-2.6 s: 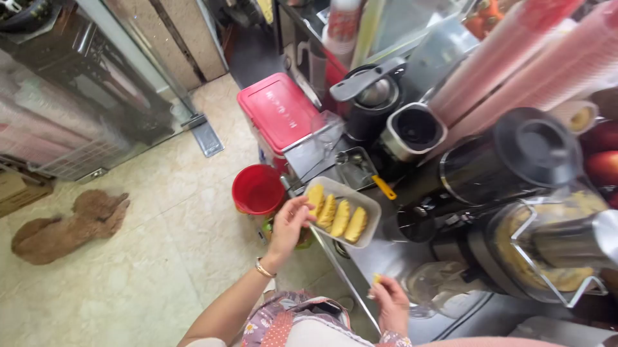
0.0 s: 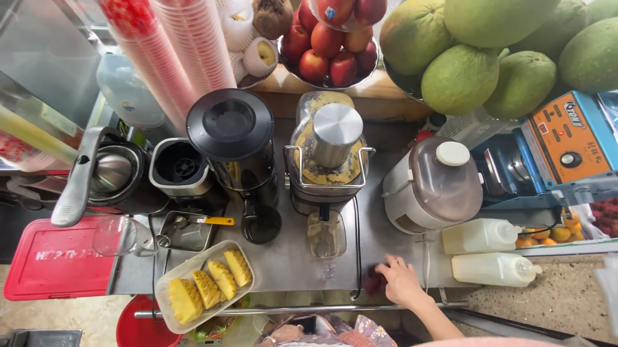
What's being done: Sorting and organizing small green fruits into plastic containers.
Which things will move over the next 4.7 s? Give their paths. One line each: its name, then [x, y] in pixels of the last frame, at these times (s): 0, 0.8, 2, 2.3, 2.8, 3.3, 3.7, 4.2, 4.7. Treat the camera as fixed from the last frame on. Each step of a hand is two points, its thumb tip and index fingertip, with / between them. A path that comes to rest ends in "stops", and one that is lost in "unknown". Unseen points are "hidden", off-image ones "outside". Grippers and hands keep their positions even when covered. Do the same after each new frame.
thick wad of banknotes: hidden [251, 280] [239, 284] [243, 284] [243, 293] outside outside outside outside
dark maroon cloth: [375, 281] [358, 341] [358, 341] [358, 341] [358, 341] hidden hidden hidden hidden
right hand: [389, 284]/[380, 276] [258, 284]/[251, 267] [259, 315]/[248, 307] [266, 297]/[265, 279] [267, 286]/[276, 283] outside outside outside outside

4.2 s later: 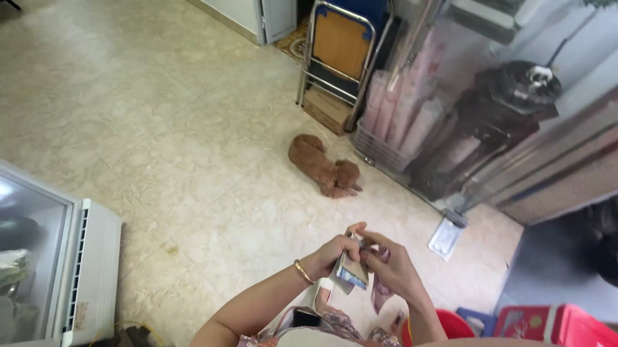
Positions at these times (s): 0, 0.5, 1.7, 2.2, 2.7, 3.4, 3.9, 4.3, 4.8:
thick wad of banknotes: [351, 267] [279, 155] hidden hidden hidden hidden hidden hidden hidden
pink banknote: [382, 285] [304, 170] [312, 19] outside outside [333, 7] [328, 10] [327, 4] [325, 5]
left hand: [352, 253]/[366, 228] [279, 152]/[284, 148] [292, 36]/[300, 30] unknown
right hand: [363, 253]/[361, 232] [296, 148]/[291, 130] [311, 17]/[310, 9] outside outside outside [341, 2]/outside outside outside

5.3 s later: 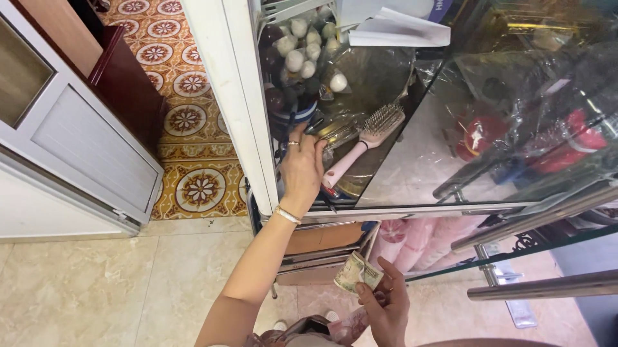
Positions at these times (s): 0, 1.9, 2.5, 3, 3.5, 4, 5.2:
pink banknote: [350, 326] outside outside outside outside outside outside
greenish-beige banknotes: [358, 275] outside outside outside outside outside outside
left hand: [323, 141]/[314, 143] outside outside outside outside outside outside
right hand: [361, 286]/[380, 261] outside outside outside outside outside outside

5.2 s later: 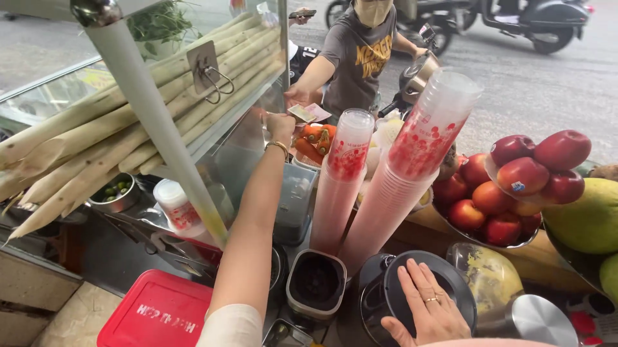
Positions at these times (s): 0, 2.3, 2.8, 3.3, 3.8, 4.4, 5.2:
left hand: [292, 116]/[291, 116] outside outside outside outside outside outside

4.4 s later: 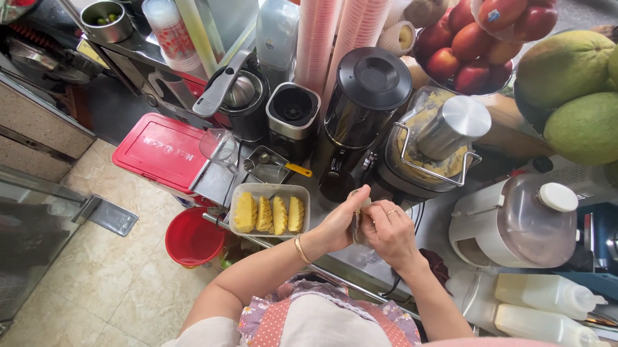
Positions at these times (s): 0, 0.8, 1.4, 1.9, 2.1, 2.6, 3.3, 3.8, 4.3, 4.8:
thick wad of banknotes: [356, 222] [368, 223] [369, 225] [380, 227] [380, 228] [392, 198] [399, 219] [389, 230] [387, 240] [366, 231]
left hand: [362, 186]/[371, 200] [357, 186]/[393, 207] [363, 197]/[396, 210] [368, 200]/[391, 214] [364, 202]/[392, 218] [369, 173]/[399, 185] [391, 209]/[406, 220] [382, 197]/[402, 216] [385, 231]/[397, 236] [367, 228]/[381, 231]
right hand: [367, 214]/[369, 211] [396, 208]/[401, 206] [401, 205]/[399, 201] [404, 202]/[399, 201] [402, 209]/[399, 202] [436, 247]/[430, 199] [405, 211]/[406, 202] [392, 226]/[398, 209] [394, 239]/[407, 225] [399, 249]/[398, 244]

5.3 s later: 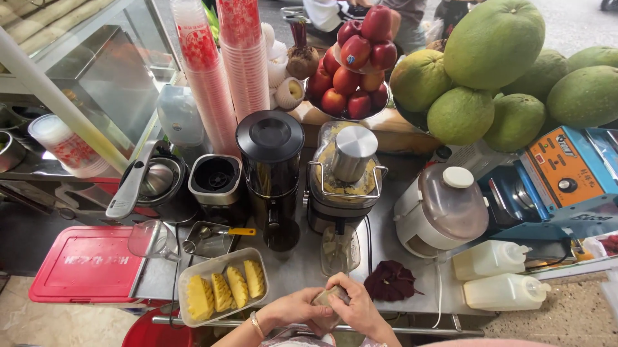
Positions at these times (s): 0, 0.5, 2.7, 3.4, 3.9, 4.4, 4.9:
clear plastic container of pineapple pieces: [223, 286] [223, 286] outside outside hidden hidden hidden
thick wad of banknotes: [329, 305] [312, 325] hidden hidden hidden hidden hidden
left hand: [331, 310]/[336, 305] [303, 328]/[315, 313] outside outside unknown
right hand: [332, 298]/[328, 287] [358, 281]/[356, 269] unknown

